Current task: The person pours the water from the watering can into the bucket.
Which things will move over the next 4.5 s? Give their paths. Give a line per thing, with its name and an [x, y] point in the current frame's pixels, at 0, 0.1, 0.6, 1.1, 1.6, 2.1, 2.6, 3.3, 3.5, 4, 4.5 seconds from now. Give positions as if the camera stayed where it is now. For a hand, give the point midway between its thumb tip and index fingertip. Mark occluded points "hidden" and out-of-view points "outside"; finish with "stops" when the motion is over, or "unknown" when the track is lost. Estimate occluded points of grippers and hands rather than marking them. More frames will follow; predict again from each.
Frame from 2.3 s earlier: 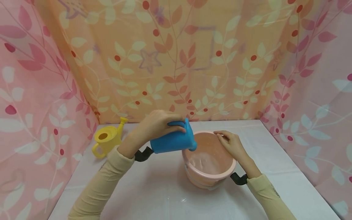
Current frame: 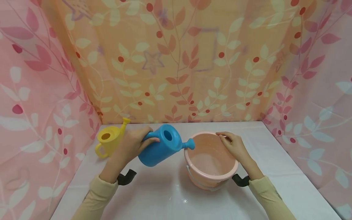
blue watering can: [160, 145] [159, 145] [156, 146] [152, 147] [147, 148] [140, 147] [134, 146] [132, 146] [132, 147] [132, 147] hidden
left hand: [154, 140] [152, 140] [146, 143] [139, 144] [133, 149] [128, 151] [123, 152] stops

